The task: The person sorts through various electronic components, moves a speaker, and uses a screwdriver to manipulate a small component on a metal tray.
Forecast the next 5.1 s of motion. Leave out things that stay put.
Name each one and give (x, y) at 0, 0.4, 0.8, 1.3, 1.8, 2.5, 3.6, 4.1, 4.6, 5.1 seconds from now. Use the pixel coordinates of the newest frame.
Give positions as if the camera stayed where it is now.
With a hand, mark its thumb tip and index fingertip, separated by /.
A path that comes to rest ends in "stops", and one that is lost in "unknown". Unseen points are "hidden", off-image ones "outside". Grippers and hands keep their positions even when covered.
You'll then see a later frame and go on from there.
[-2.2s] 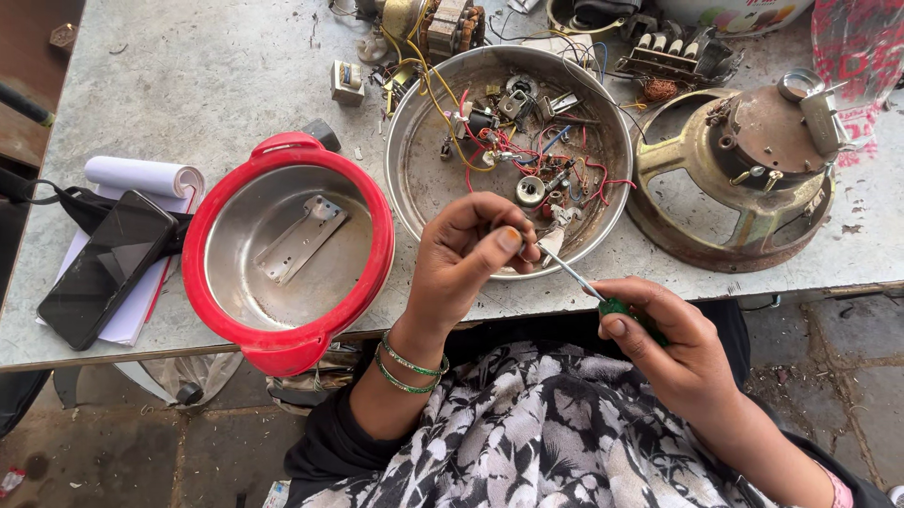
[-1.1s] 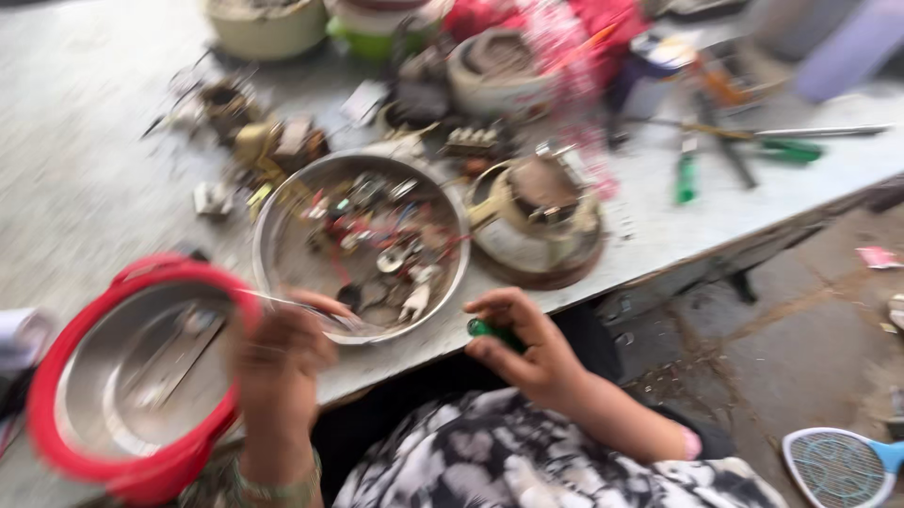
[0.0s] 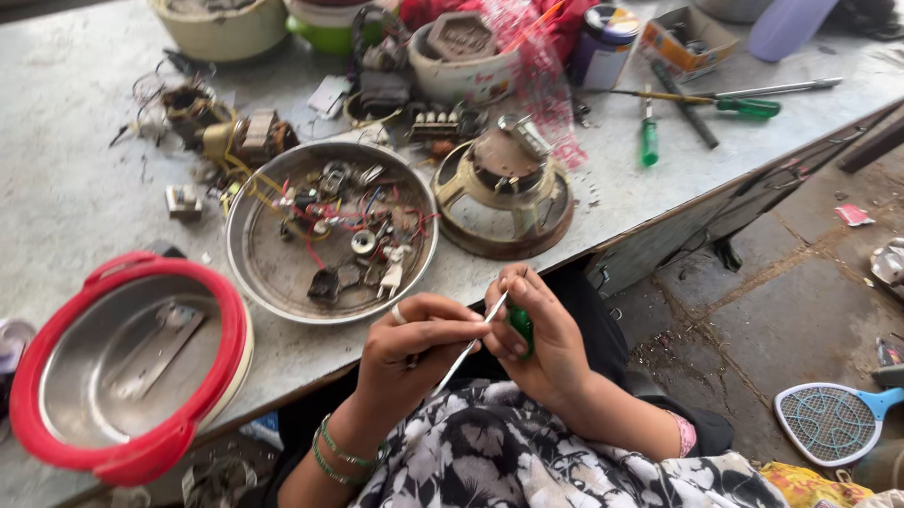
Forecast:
small green-handled screwdriver: (518, 322) (471, 325) (480, 332) (502, 321) (518, 323) (505, 332) (492, 344) (512, 327) (504, 330) (498, 330)
small component with red and black wire stubs: hidden hidden hidden hidden hidden hidden hidden (425, 267) (446, 266) (432, 269)
left hand: (469, 342)/(475, 326) (394, 309)/(397, 299) (438, 315)/(433, 310) (488, 313)/(485, 307) (504, 313)/(501, 307) (487, 320)/(481, 308) (466, 316)/(455, 310) (403, 260)/(434, 231) (430, 270)/(448, 247) (421, 273)/(441, 251)
right hand: (521, 283)/(510, 288) (475, 341)/(451, 313) (484, 349)/(481, 323) (515, 337)/(502, 317) (539, 327)/(526, 317) (529, 330)/(515, 324) (510, 343)/(496, 339) (524, 341)/(505, 303) (520, 340)/(493, 308) (513, 347)/(493, 313)

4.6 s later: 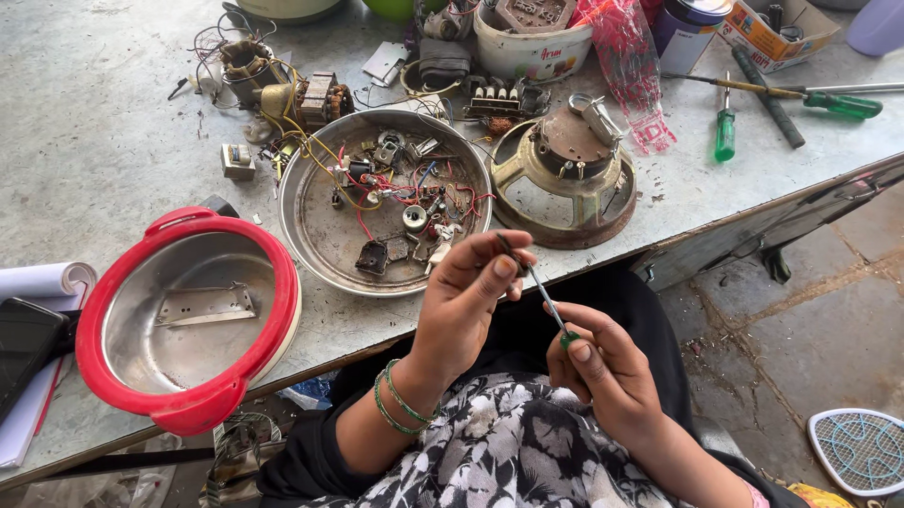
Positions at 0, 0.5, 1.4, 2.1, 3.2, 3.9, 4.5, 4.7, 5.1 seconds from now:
small green-handled screwdriver: (564, 332) (556, 330) (566, 323) (595, 316) (584, 324) (561, 309) (571, 323) (564, 324) (559, 323)
small component with red and black wire stubs: (514, 258) (504, 261) (504, 269) (500, 252) (506, 261) (494, 266) (496, 271) stops
left hand: (498, 261)/(518, 239) (492, 263)/(516, 243) (501, 271)/(525, 261) (487, 244)/(520, 238) (501, 262)/(503, 249) (498, 276)/(503, 262) (500, 284)/(503, 272) stops
right hand: (581, 344)/(554, 308) (571, 351)/(551, 313) (575, 341)/(552, 306) (579, 326)/(573, 286) (575, 336)/(564, 295) (565, 334)/(556, 290) (573, 336)/(550, 302) (577, 333)/(540, 312) (570, 334)/(538, 309)

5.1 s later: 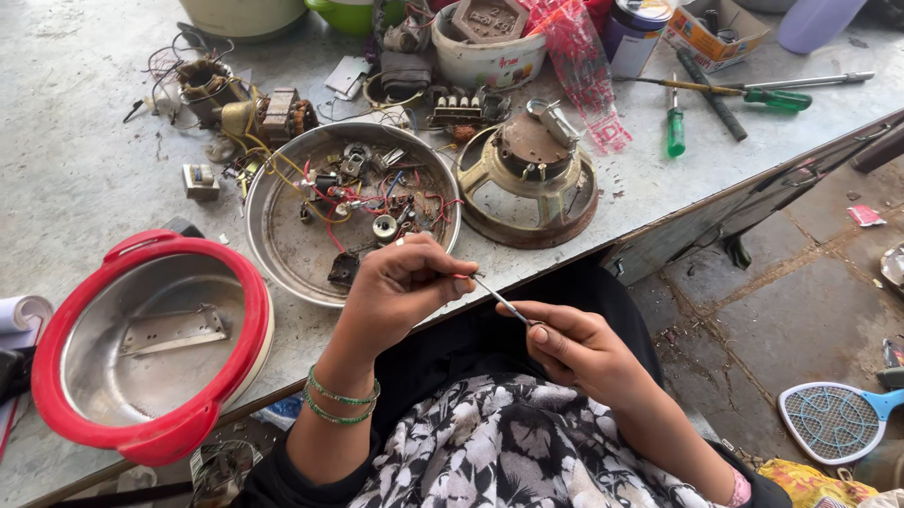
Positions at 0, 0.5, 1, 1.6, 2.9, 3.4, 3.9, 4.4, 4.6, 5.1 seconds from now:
small green-handled screwdriver: (525, 320) (508, 292) (586, 284) (546, 305) (473, 297) (493, 267) (612, 175) (587, 176) (596, 185) (596, 185)
small component with red and black wire stubs: (463, 275) (470, 278) (466, 263) (505, 292) (430, 306) (433, 287) (401, 273) (434, 278) (430, 279) (462, 291)
left hand: (464, 287)/(470, 272) (469, 282)/(474, 268) (471, 274)/(474, 247) (511, 300)/(517, 284) (436, 322)/(433, 301) (431, 301)/(431, 273) (413, 289)/(405, 273) (437, 290)/(433, 273) (437, 285)/(433, 273) (458, 296)/(459, 282)
right hand: (536, 330)/(505, 308) (523, 322)/(511, 282) (573, 301)/(570, 282) (535, 300)/(535, 290) (453, 302)/(447, 300) (476, 283)/(468, 253) (593, 185)/(599, 154) (567, 195)/(586, 148) (547, 227)/(574, 150) (675, 112)/(696, 87)

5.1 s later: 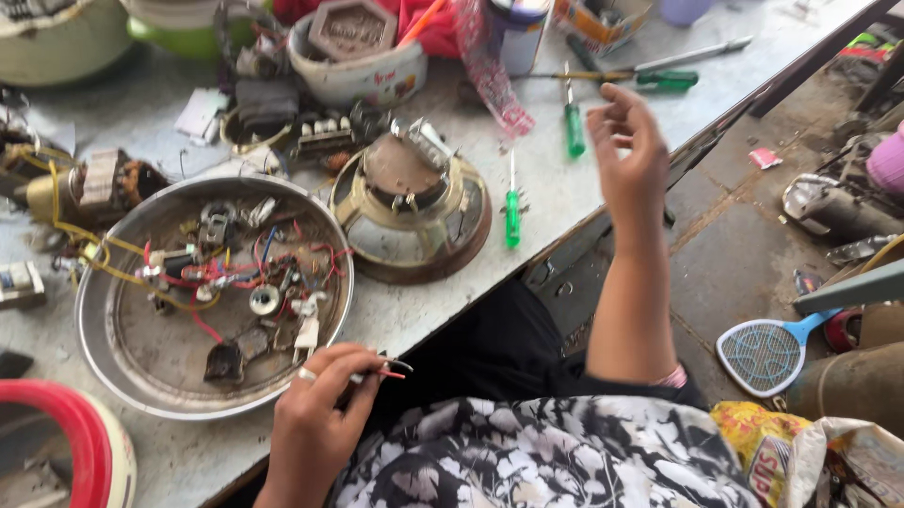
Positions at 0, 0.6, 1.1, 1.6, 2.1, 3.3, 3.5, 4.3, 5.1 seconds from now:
long screwdriver with green handle and yellow shaft: (610, 76) (621, 79) (732, 69) (620, 240) (552, 328) (520, 340) (595, 280) (578, 186) (578, 186)
small component with red and black wire stubs: (381, 370) (431, 335) (444, 312) (425, 342) (417, 334) (415, 337) (411, 343) (403, 382) (434, 419)
left hand: (377, 376)/(375, 361) (421, 334)/(419, 315) (430, 321)/(431, 286) (414, 359)/(418, 335) (400, 358)/(407, 340) (404, 361)/(409, 339) (414, 366)/(406, 342) (381, 399)/(381, 353) (439, 458)/(418, 425)
right hand: (584, 127)/(601, 97) (602, 47)/(608, 67) (734, 48)/(737, 35) (640, 275)/(630, 247) (576, 359)/(555, 325) (584, 372)/(549, 338) (629, 318)/(605, 278) (458, 344)/(438, 324) (448, 398)/(433, 392)

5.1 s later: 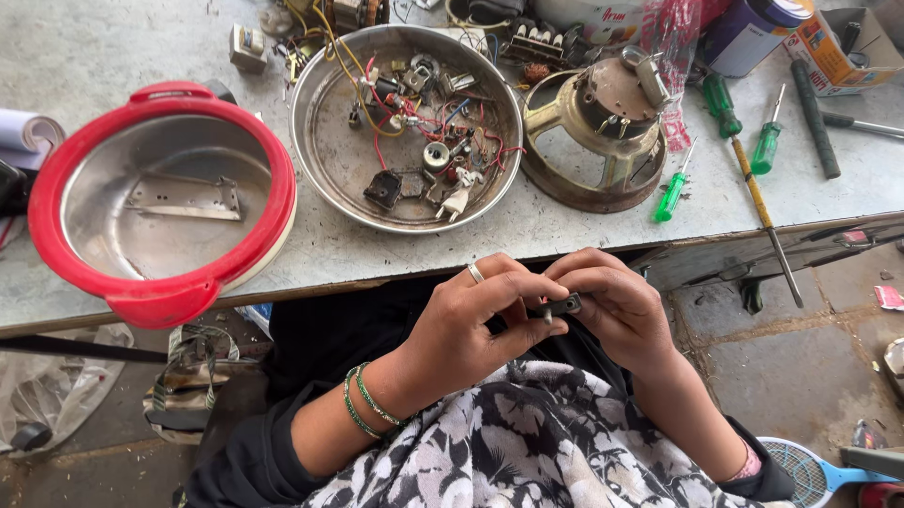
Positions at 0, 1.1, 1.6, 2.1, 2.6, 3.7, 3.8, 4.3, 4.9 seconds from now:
long screwdriver with green handle and yellow shaft: (750, 183) (750, 183) (750, 183) (750, 183) (750, 183) (767, 184) (797, 178) (657, 275) (613, 290)
small component with red and black wire stubs: (557, 305) (540, 310) (527, 334) (511, 320) (546, 288) (552, 228) (550, 224) (562, 218) (565, 232)
left hand: (557, 333)/(558, 294) (524, 323)/(531, 297) (516, 353)/(519, 325) (512, 337)/(506, 310) (526, 292)/(544, 287) (561, 235)/(552, 225) (556, 232)/(556, 218) (559, 227)/(556, 215) (559, 230)/(553, 222)
right hand: (563, 301)/(556, 287) (553, 321)/(551, 304) (542, 345)/(543, 319) (518, 328)/(523, 310) (573, 287)/(571, 275) (785, 227)/(797, 195) (814, 231)/(827, 203) (669, 339)/(673, 304) (635, 339)/(636, 297)

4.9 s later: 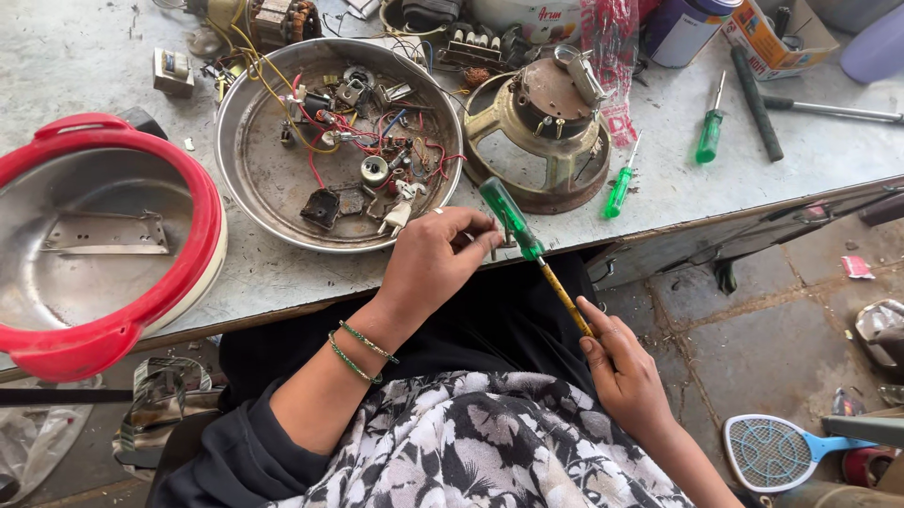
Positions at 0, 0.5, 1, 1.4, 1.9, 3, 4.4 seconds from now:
long screwdriver with green handle and yellow shaft: (562, 294) (573, 293) (575, 284) (568, 286) (713, 212) (691, 165) (691, 165)
small component with red and black wire stubs: (503, 240) (504, 232) (504, 236) (502, 234) (513, 244) (491, 314) (471, 287)
left hand: (497, 239)/(491, 231) (499, 240)/(494, 232) (498, 246)/(502, 229) (493, 244)/(492, 209) (492, 259)/(498, 235) (476, 326)/(484, 297) (454, 309)/(449, 286)
right hand: (586, 341)/(585, 298) (588, 343)/(590, 300) (597, 341)/(598, 298) (594, 346)/(598, 303) (719, 264)/(726, 229) (517, 308)/(511, 285) (597, 211)/(614, 195)

